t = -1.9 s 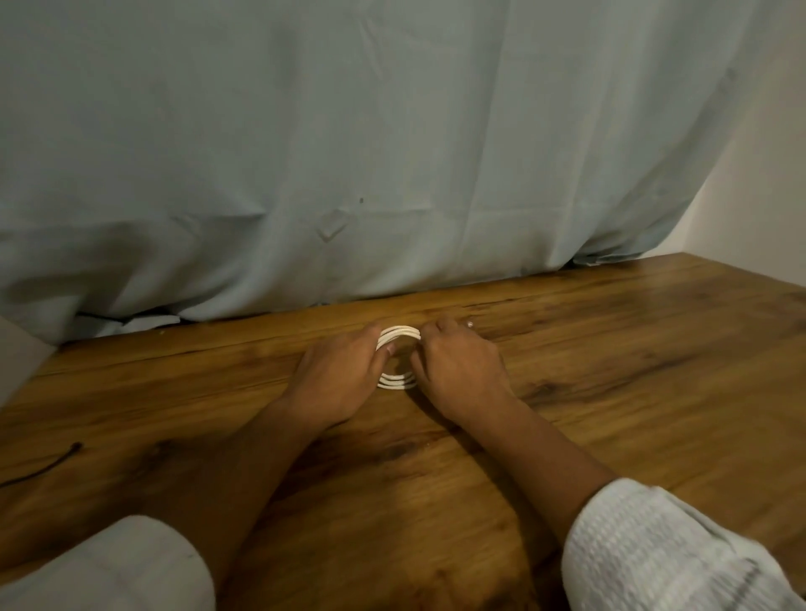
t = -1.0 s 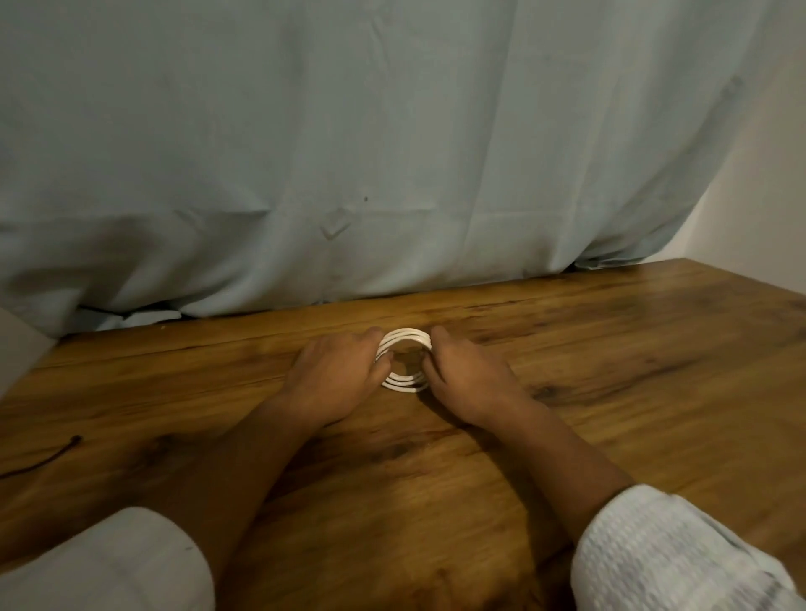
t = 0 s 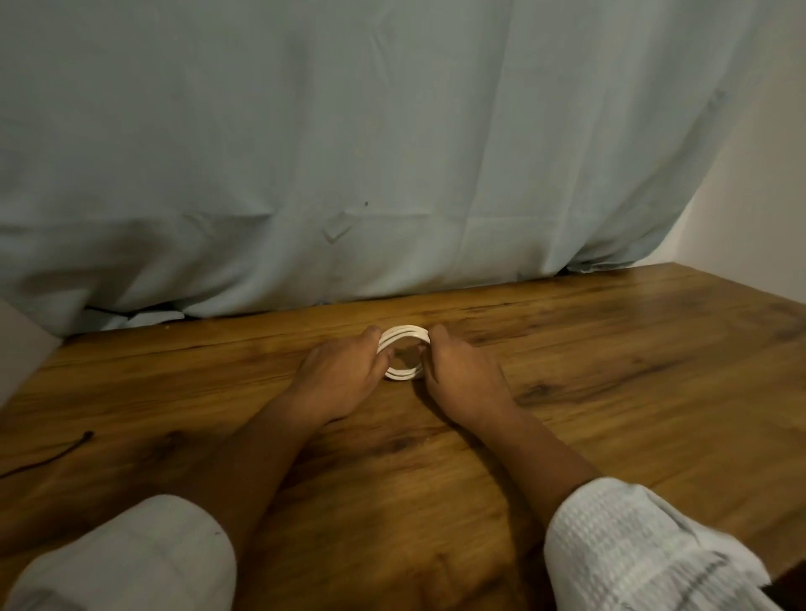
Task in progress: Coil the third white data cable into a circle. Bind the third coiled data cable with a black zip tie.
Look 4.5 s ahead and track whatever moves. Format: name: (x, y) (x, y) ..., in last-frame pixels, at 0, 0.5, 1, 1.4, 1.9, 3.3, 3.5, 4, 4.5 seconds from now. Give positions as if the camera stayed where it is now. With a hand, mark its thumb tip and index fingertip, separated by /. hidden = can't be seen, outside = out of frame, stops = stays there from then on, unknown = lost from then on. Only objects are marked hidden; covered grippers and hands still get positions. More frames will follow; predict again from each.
white data cable: (403, 353) (370, 365) (197, 364) (22, 352) (24, 349) (388, 328) (387, 325) (415, 325) (426, 334)
black zip tie: (43, 462) (43, 462) (43, 462) (43, 462) (38, 462) (370, 394) (402, 356) (421, 346) (424, 347)
left hand: (392, 345)/(379, 342) (367, 353)/(380, 356) (183, 344)/(180, 369) outside/(23, 355) outside/(43, 337) (378, 318)/(387, 330) (376, 313)/(387, 328) (410, 306)/(421, 325) (403, 318)/(417, 342)
right hand: (422, 346)/(429, 348) (387, 352)/(372, 348) (240, 368)/(249, 367) (164, 435)/(162, 434) (80, 464)/(52, 460) (397, 384)/(393, 386) (423, 359)/(422, 365) (435, 353)/(431, 363) (421, 341)/(412, 343)

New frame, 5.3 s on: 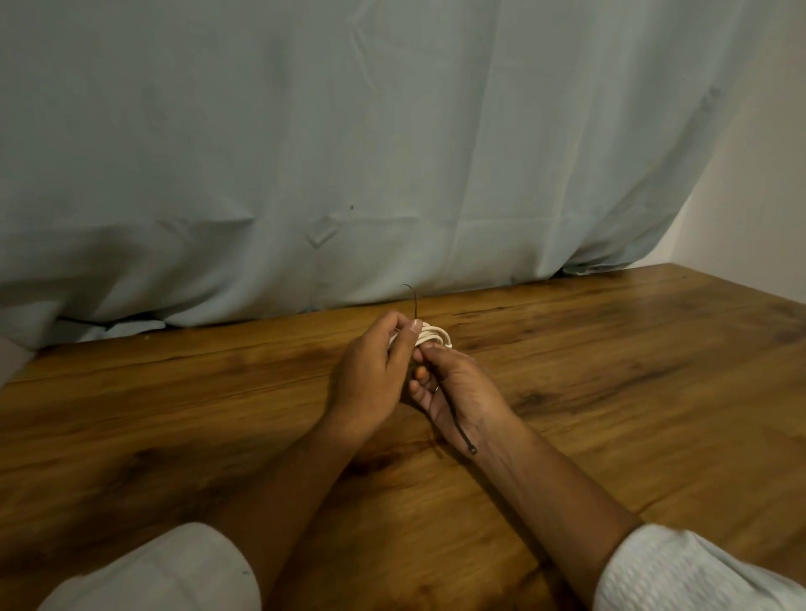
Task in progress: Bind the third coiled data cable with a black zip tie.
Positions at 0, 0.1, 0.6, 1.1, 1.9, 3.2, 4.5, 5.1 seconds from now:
white data cable: (426, 340) (427, 340) (426, 344) (390, 348) (383, 345) (402, 354) (402, 355) (419, 371)
black zip tie: (435, 375) (436, 375) (441, 379) (406, 348) (425, 345) (424, 385) (427, 384) (435, 382)
left hand: (415, 321)/(417, 340) (418, 323)/(419, 337) (433, 344)/(437, 318) (383, 337)/(386, 330) (376, 339)/(380, 336) (399, 352)/(403, 346) (400, 348)/(407, 341) (426, 347)/(438, 343)
right hand: (414, 346)/(405, 342) (415, 346)/(405, 343) (417, 352)/(412, 347) (429, 348)/(422, 340) (469, 318)/(463, 309) (434, 357)/(429, 343) (438, 351)/(432, 338) (444, 347)/(452, 338)

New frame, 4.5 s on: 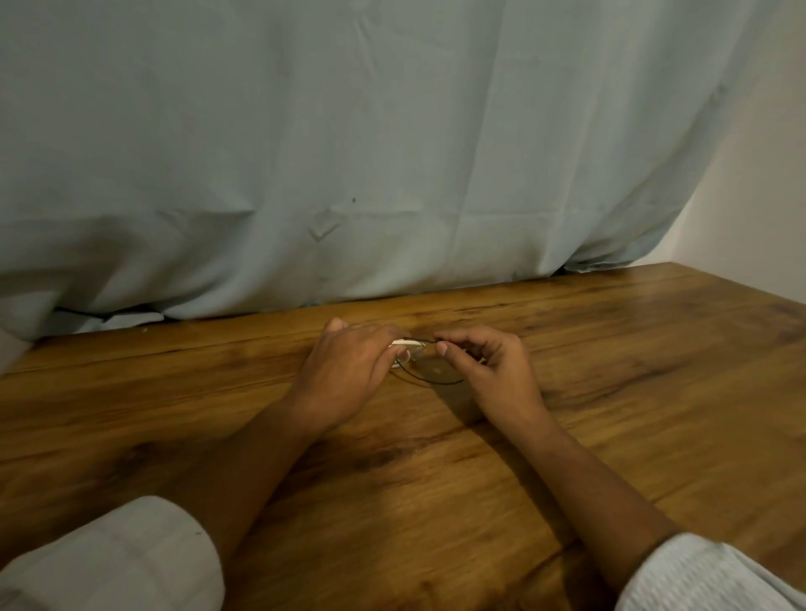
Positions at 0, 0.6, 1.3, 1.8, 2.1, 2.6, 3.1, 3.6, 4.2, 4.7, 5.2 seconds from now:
white data cable: (404, 350) (421, 366) (430, 368) (431, 369) (431, 370) (433, 373) (444, 384) (431, 380) (433, 378) (449, 384) (448, 390)
black zip tie: (429, 379) (437, 378) (443, 338) (446, 346) (445, 339) (451, 336) (483, 328) (467, 325) (458, 337) (480, 328) (468, 326)
left hand: (402, 343)/(408, 336) (428, 342)/(440, 338) (425, 338)/(446, 327) (430, 338)/(441, 336) (428, 335)/(439, 337) (431, 337)/(443, 339) (445, 343)/(455, 350) (427, 337)/(439, 347) (428, 333)/(442, 357) (445, 352)/(459, 335) (437, 366)/(433, 360)
right hand: (441, 346)/(434, 333) (447, 342)/(455, 333) (464, 324)/(465, 324) (454, 335)/(449, 333) (479, 321)/(473, 318) (475, 318)/(472, 312) (510, 310)/(508, 312) (447, 334)/(445, 340) (459, 322)/(457, 332) (472, 326)/(470, 341) (463, 328)/(465, 342)

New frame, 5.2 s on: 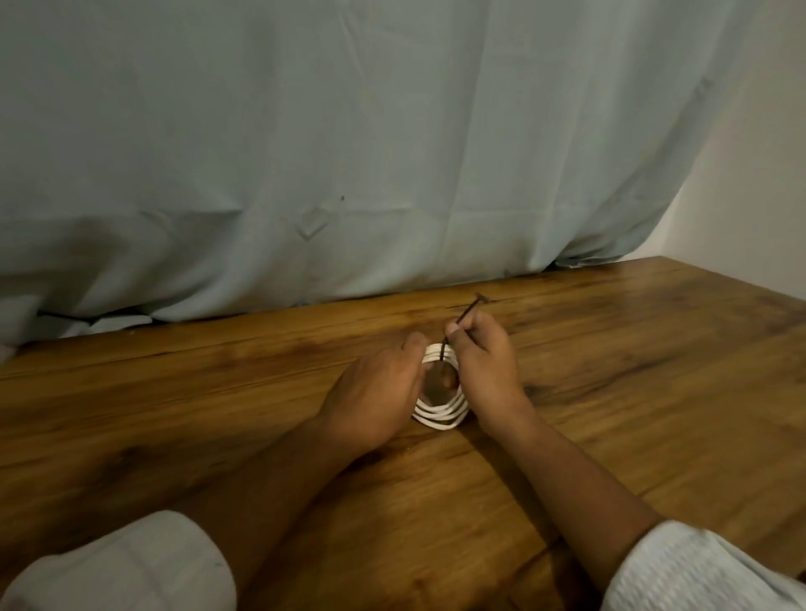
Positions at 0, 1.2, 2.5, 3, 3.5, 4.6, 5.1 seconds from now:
white data cable: (440, 387) (450, 394) (422, 385) (406, 384) (401, 384) (439, 391) (418, 383)
black zip tie: (458, 322) (469, 316) (419, 370) (407, 371) (398, 373) (446, 357) (421, 356)
left hand: (428, 363)/(424, 357) (447, 364)/(455, 338) (418, 347)/(427, 354) (409, 343)/(418, 347) (398, 350)/(411, 345) (439, 361)/(447, 344) (419, 347)/(427, 341)
right hand: (454, 325)/(456, 339) (449, 336)/(449, 345) (425, 362)/(429, 338) (417, 366)/(408, 358) (409, 366)/(404, 364) (437, 346)/(435, 354) (423, 376)/(416, 374)

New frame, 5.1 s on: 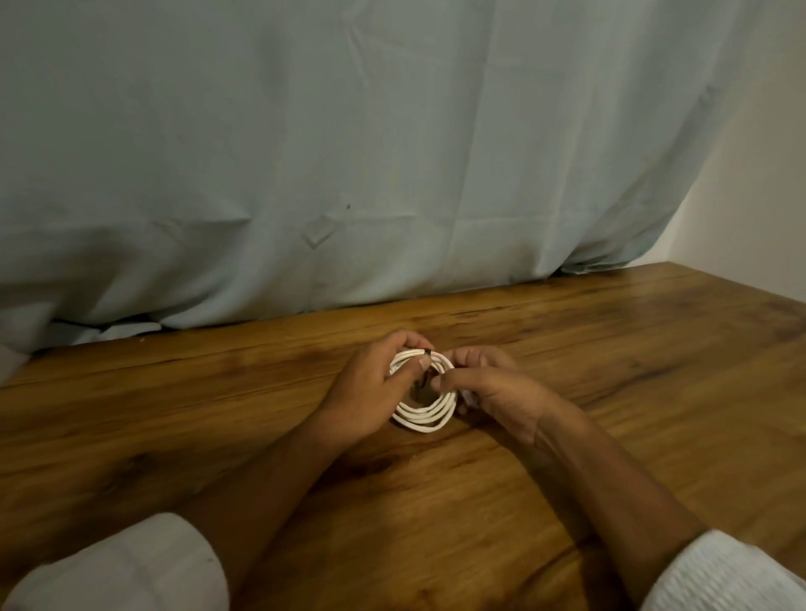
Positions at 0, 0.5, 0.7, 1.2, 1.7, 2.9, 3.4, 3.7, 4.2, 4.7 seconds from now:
white data cable: (423, 391) (424, 396) (420, 395) (432, 398) (438, 406) (424, 397) (420, 401) (432, 400) (415, 368) (410, 368)
black zip tie: (427, 364) (428, 378) (422, 381) (451, 338) (453, 345) (432, 378) (435, 359) (448, 347) (433, 363) (421, 381)
left hand: (424, 355)/(433, 349) (429, 359)/(434, 356) (421, 357)/(428, 360) (432, 362)/(431, 364) (443, 378)/(438, 365) (431, 353)/(438, 358) (417, 354)/(427, 370) (431, 362)/(437, 367) (425, 371)/(427, 358) (417, 388)/(424, 372)
right hand: (429, 384)/(421, 381) (427, 389)/(424, 389) (421, 373)/(426, 378) (439, 345)/(445, 362) (442, 351)/(438, 371) (432, 398)/(423, 393) (423, 368)/(433, 360) (442, 349)/(443, 364) (443, 362)/(446, 363) (434, 376)/(430, 378)

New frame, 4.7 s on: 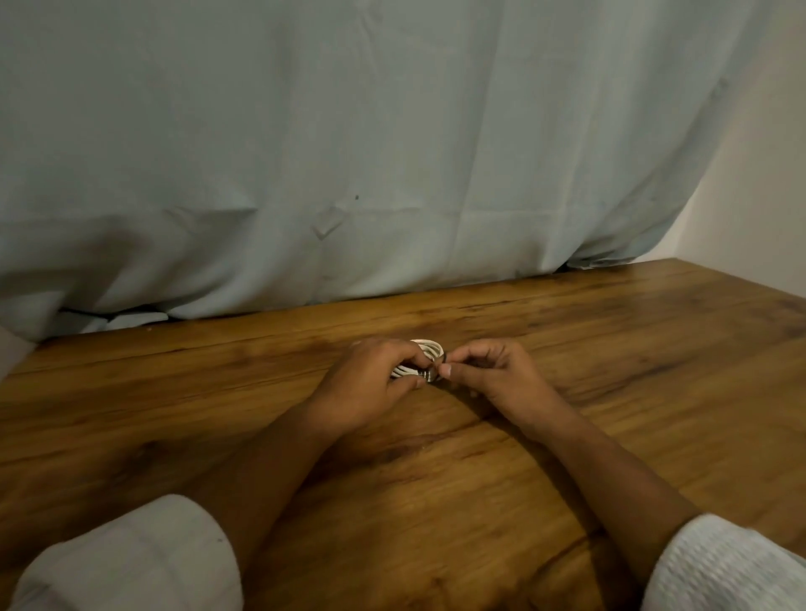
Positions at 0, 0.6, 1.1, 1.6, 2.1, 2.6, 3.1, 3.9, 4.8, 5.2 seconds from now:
right hand: (443, 368)/(439, 370) (447, 367)/(448, 360) (452, 371)/(446, 369) (447, 371)/(441, 368) (441, 372)/(435, 368) (447, 374)/(444, 367) (441, 374)/(441, 364) (442, 372)/(440, 362) (429, 378)/(424, 366) (424, 380)/(417, 371)

